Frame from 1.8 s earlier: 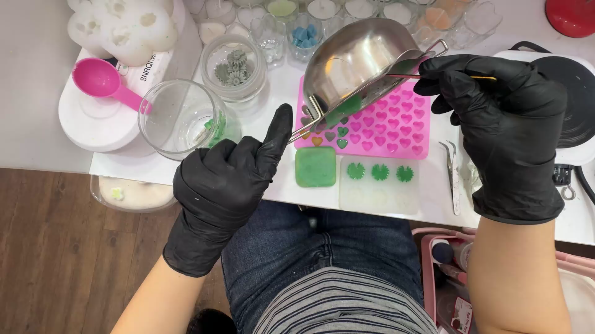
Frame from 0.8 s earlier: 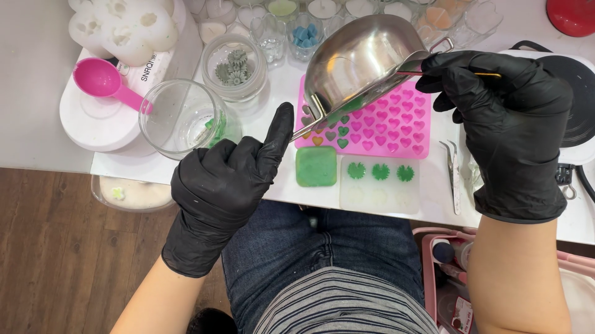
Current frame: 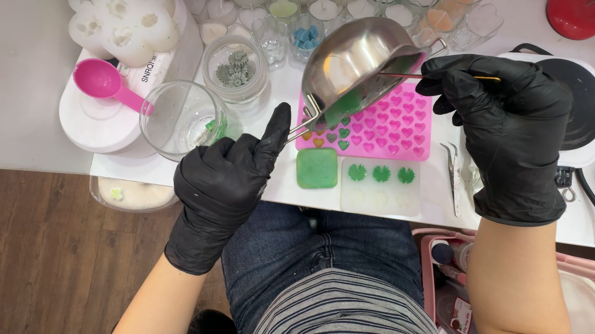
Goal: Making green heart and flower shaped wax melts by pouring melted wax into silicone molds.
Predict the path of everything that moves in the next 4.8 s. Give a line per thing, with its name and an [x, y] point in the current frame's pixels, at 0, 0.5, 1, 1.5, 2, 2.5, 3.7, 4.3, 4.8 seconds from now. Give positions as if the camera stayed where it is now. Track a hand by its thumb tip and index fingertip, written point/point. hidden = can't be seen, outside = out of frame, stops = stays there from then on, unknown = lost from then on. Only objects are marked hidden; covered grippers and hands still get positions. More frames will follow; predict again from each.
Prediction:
steel melting pot with wire handle: [359, 68] [340, 64] [331, 62] [515, 110] outside [590, 149] stops
long gold stirring spoon: [437, 76] [437, 78] [453, 82] outside outside outside stops
square green wax block: [317, 168] [317, 168] [317, 168] [317, 168] [317, 168] [317, 168] [317, 185] [313, 184] outside
left hand: [254, 127]/[273, 104] [266, 136]/[267, 95] [271, 136]/[263, 96] [431, 167]/[435, 125] [539, 186]/[534, 138] [303, 205]/[285, 162] [323, 201]/[304, 159] [285, 187]/[295, 156] outside
right hand: [444, 77]/[444, 65] [468, 66]/[456, 63] [514, 60]/[493, 71] outside outside [476, 271]/[466, 254] [380, 208]/[372, 191] [387, 214]/[376, 198] [545, 256]/[535, 240]

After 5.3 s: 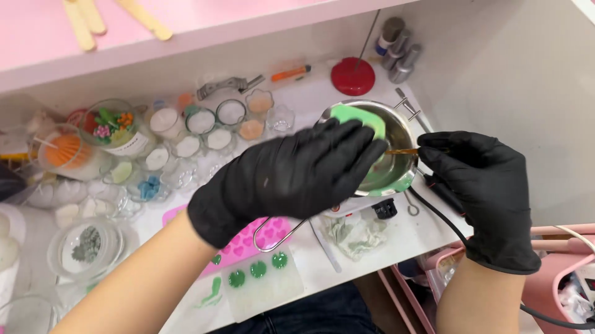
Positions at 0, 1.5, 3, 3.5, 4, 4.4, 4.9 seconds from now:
steel melting pot with wire handle: [381, 150] [381, 150] [381, 150] [381, 150] [381, 150] [392, 156] [384, 148]
long gold stirring spoon: [409, 151] [472, 147] hidden hidden [403, 159] stops
square green wax block: [359, 123] [365, 161] stops
left hand: [348, 164]/[374, 135] [348, 105]/[359, 100] outside/[167, 323] [246, 321]/[233, 298] [267, 251]/[253, 211] [348, 227]/[316, 183] [338, 218]/[316, 180]
right hand: [431, 152]/[430, 137] [522, 147]/[518, 147] unknown

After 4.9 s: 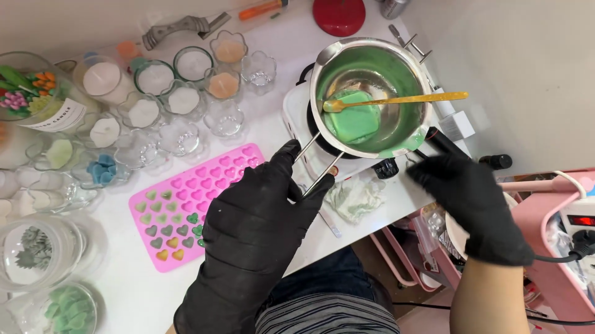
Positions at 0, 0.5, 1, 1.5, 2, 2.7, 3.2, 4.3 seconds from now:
steel melting pot with wire handle: [372, 99] [376, 102] [384, 114] [318, 126] [134, 149] [63, 162] [64, 163] [93, 152]
long gold stirring spoon: [396, 100] [396, 100] [396, 100] [344, 126] [190, 149] [79, 165] [82, 158] [101, 144]
square green wax block: [354, 116] [354, 116] [362, 124] [286, 144] [89, 201] [7, 213] [15, 211] [68, 195]
left hand: [324, 186]/[296, 144] [329, 195]/[309, 161] [333, 204]/[318, 169] [260, 235]/[238, 196] [91, 282]/[34, 261] [32, 294]/outside [22, 289]/outside [69, 273]/[11, 260]
right hand: [421, 178]/[423, 172] [453, 153]/[457, 144] [459, 96]/[483, 80] [353, 121]/[353, 104] [220, 146]/[201, 122] [94, 152]/[79, 138] [100, 142]/[77, 133] [119, 126]/[98, 120]

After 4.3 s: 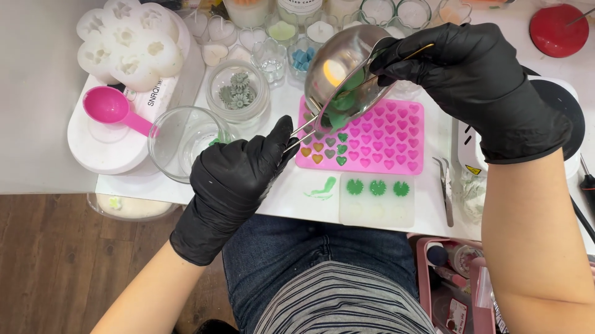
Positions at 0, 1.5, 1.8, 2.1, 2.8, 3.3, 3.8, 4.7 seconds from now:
steel melting pot with wire handle: [348, 78] [341, 77] [340, 76] [341, 74] [343, 70] [340, 72] [336, 74] [340, 63]
long gold stirring spoon: [381, 72] [372, 78] [373, 76] [375, 75] [380, 72] [376, 72] [366, 70] [372, 60]
square green wax block: [348, 93] [337, 103] [336, 102] [338, 101] [339, 98] [336, 100] [334, 91] [339, 82]
left hand: [282, 146]/[284, 113] [265, 142]/[274, 116] [266, 141]/[272, 115] [270, 137]/[271, 112] [264, 136]/[271, 110] [266, 136]/[271, 111] [267, 138]/[271, 110] [271, 132]/[273, 102]
right hand: [399, 67]/[392, 56] [393, 77]/[384, 62] [395, 77]/[386, 63] [396, 77]/[390, 66] [399, 76]/[394, 66] [394, 71]/[390, 61] [379, 67]/[373, 52] [388, 54]/[385, 45]

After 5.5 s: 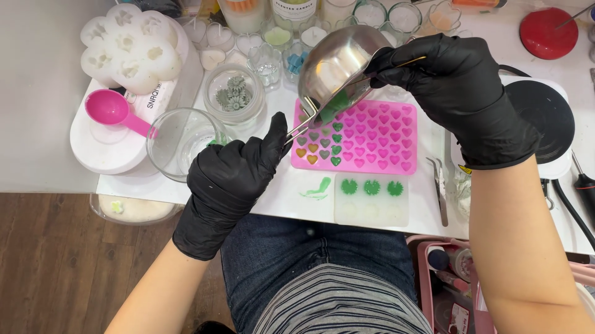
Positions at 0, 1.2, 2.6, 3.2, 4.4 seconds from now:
steel melting pot with wire handle: [344, 71] [349, 66] [355, 60] [356, 64] [358, 66]
long gold stirring spoon: [377, 73] [388, 70] [399, 67] [398, 75] [398, 82]
right hand: [392, 75]/[388, 62] [400, 72]/[398, 62] [405, 68]/[408, 60] [403, 78]/[409, 65] [408, 89]/[412, 75]

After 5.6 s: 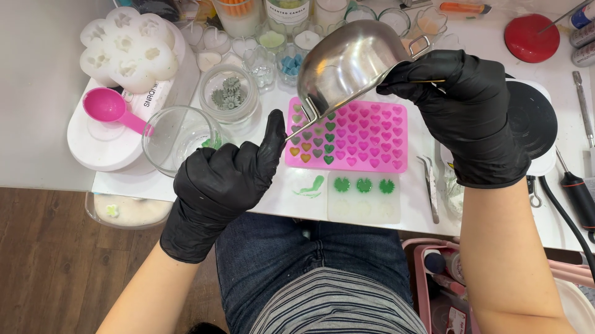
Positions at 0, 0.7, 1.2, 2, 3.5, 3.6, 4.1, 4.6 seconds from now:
steel melting pot with wire handle: [351, 67] [340, 71] [336, 65] [455, 81] [550, 162] stops
long gold stirring spoon: [392, 83] [374, 79] [371, 79] [585, 104] [590, 167] [590, 167] hidden hidden
square green wax block: hidden [332, 98] [330, 78] [423, 96] [529, 164] [529, 164] hidden hidden
curved metal tweezers: [431, 189] [431, 189] [431, 189] [431, 189] [438, 211] [442, 217] [388, 277] [391, 289]
left hand: [255, 134]/[271, 108] [259, 133]/[269, 108] [266, 138]/[267, 107] [377, 165]/[368, 130] [335, 198]/[340, 176] [324, 223]/[329, 207] [382, 271]/[383, 217] [339, 232]/[345, 218]
right hand: [399, 84]/[403, 74] [380, 81]/[384, 73] [382, 78]/[382, 71] outside/[584, 107] [436, 240]/[445, 220] [440, 243]/[450, 226] [438, 315]/[434, 276] [375, 285]/[362, 255]

